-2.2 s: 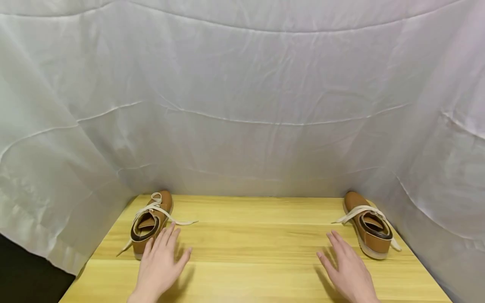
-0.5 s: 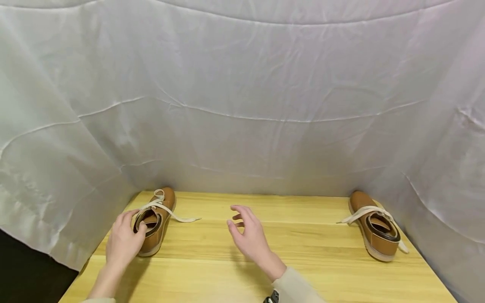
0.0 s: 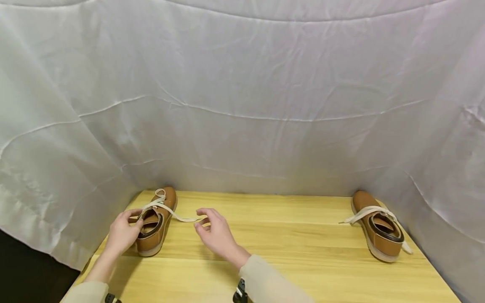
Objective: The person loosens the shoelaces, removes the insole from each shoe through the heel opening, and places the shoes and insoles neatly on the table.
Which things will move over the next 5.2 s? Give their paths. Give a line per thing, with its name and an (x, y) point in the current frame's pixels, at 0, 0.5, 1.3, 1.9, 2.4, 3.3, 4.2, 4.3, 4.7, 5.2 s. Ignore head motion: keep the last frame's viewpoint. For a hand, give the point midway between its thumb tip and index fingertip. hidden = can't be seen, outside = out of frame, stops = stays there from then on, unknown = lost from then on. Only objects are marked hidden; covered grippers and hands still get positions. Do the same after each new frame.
brown leather shoe with cream laces: (157, 221) (157, 221) (162, 225) (178, 230) (195, 236) (229, 249) (255, 266) (257, 269) (259, 273) (259, 274)
left hand: (143, 215) (143, 216) (151, 223) (169, 230) (186, 235) (227, 253) (225, 257) (225, 255) (233, 260) (236, 265)
right hand: (196, 217) (172, 221) (171, 225) (187, 230) (204, 237) (246, 250) (281, 255) (283, 255) (288, 256) (289, 256)

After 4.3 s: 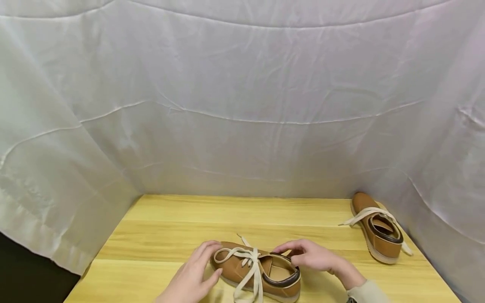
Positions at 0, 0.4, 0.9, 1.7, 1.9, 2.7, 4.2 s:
left hand: (224, 258) (232, 263) (235, 268) stops
right hand: (282, 258) (287, 258) (288, 258) (265, 243) (261, 250) (261, 259) (262, 253)

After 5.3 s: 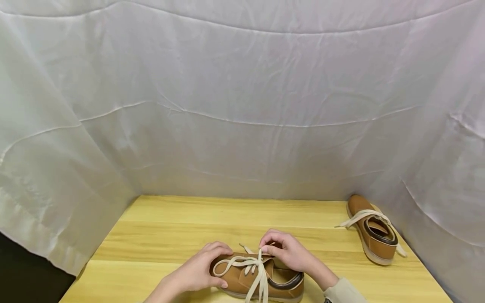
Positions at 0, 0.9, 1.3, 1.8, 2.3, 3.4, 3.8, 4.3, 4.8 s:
right hand: (262, 250) (265, 244) (266, 240) (267, 238) (269, 235) (271, 231) (272, 230) (274, 229) (277, 227)

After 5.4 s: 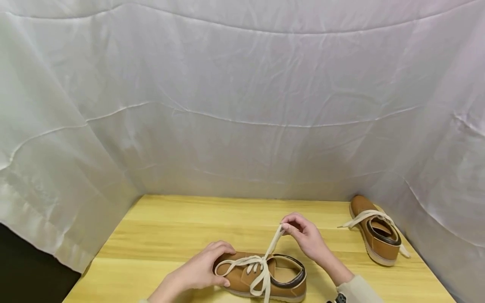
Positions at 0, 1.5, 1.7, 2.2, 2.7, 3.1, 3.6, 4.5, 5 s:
right hand: (283, 225) (292, 219) (293, 218) (298, 215) (301, 214) (305, 212) (309, 210) (318, 207) (325, 206)

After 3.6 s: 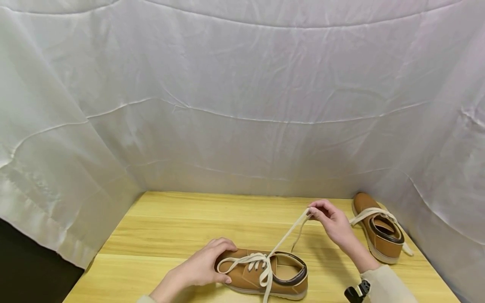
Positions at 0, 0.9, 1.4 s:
right hand: (311, 208) (321, 206) (328, 204)

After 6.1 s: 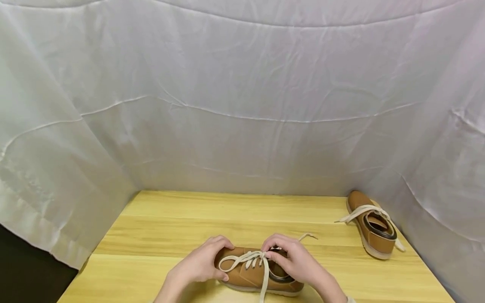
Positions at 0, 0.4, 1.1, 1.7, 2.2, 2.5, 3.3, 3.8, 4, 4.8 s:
right hand: (265, 255) (265, 249) (264, 238) (257, 241) (264, 248) (259, 256) stops

